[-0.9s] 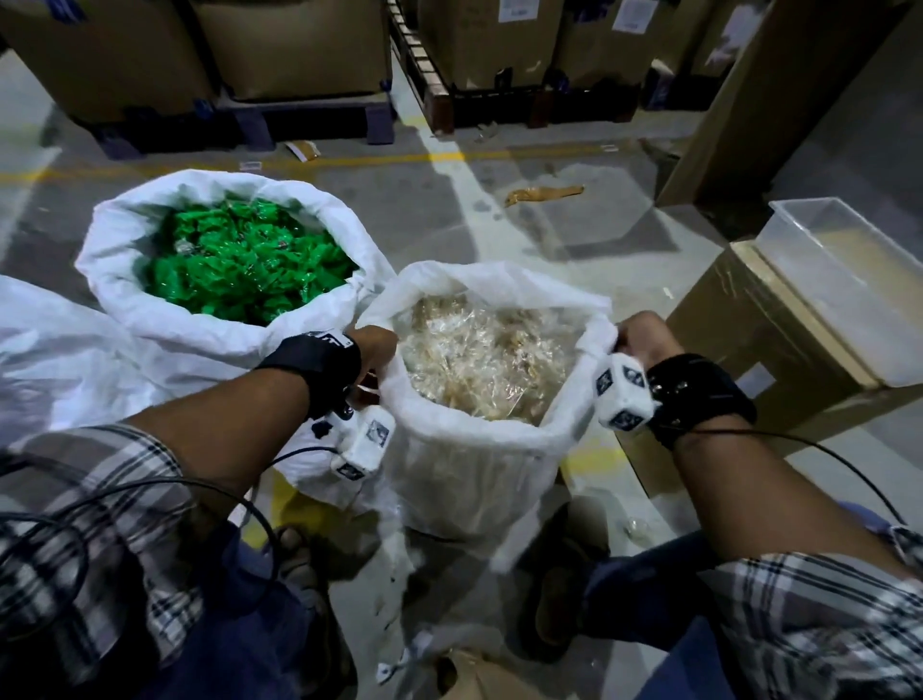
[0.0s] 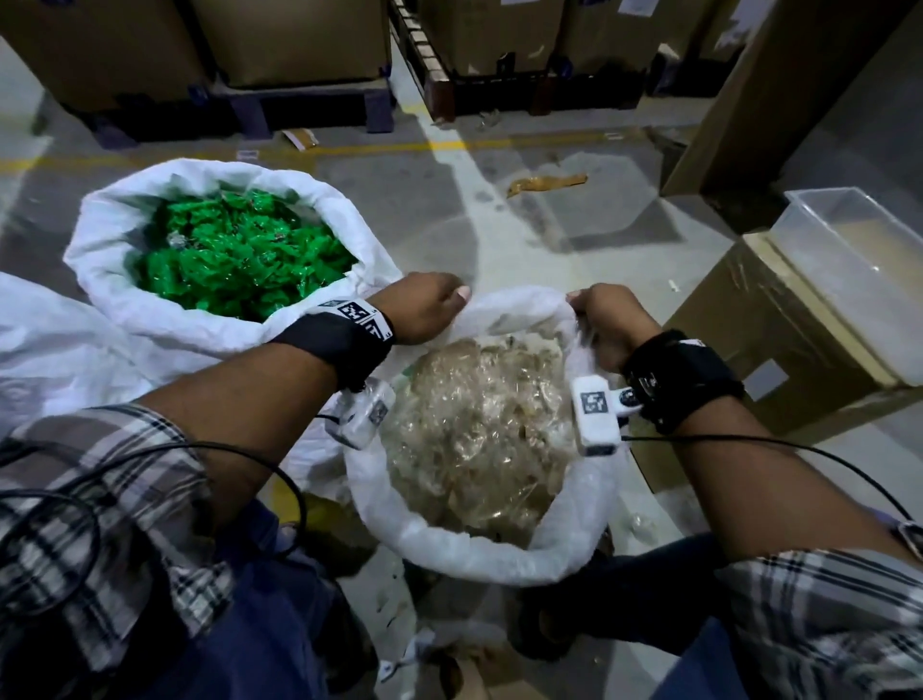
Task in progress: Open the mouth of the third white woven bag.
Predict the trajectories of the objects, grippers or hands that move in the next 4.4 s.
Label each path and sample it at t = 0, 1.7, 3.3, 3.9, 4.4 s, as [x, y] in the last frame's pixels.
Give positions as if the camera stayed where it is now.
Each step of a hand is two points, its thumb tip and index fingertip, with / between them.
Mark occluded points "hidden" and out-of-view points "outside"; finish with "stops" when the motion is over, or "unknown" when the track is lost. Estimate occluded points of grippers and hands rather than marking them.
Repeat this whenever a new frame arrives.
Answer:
white woven bag of clear plastic pieces: [480, 437] [481, 418] [475, 404] [495, 408] [492, 381]
left hand: [465, 290]/[452, 310] [408, 293]/[379, 291] [374, 321]/[377, 325] [416, 338]/[411, 351] [391, 348]/[384, 358]
right hand: [568, 311]/[554, 311] [598, 312]/[599, 318] [585, 360]/[585, 366] [576, 371]/[604, 338] [571, 346]/[611, 325]

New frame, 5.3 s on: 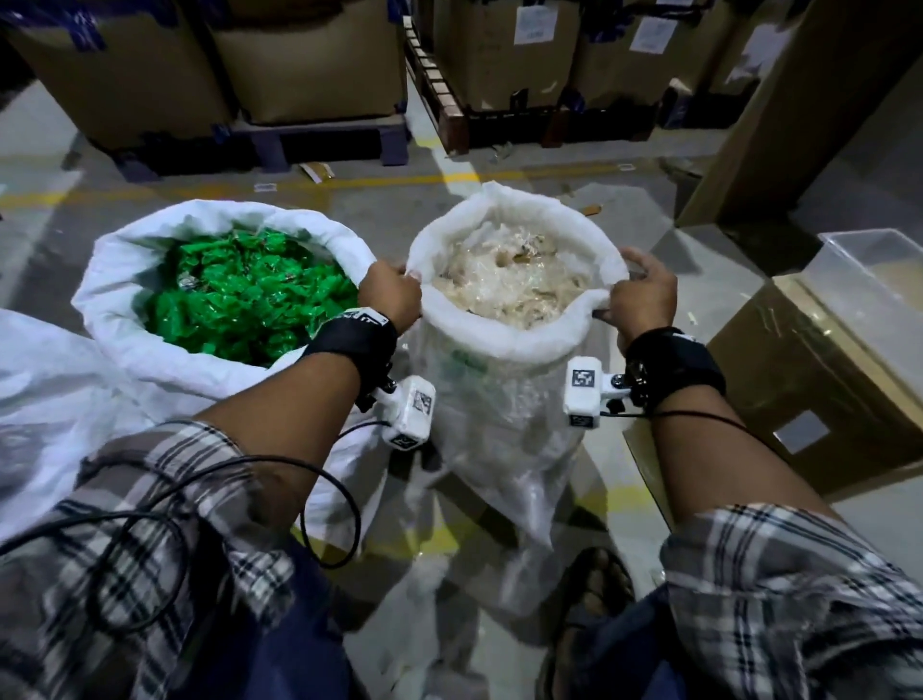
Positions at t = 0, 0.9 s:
white woven bag of clear plastic pieces: [512, 325] [536, 313]
left hand: [413, 274]/[412, 277] [367, 316]/[353, 300]
right hand: [615, 292]/[614, 260] [422, 330]/[414, 318]

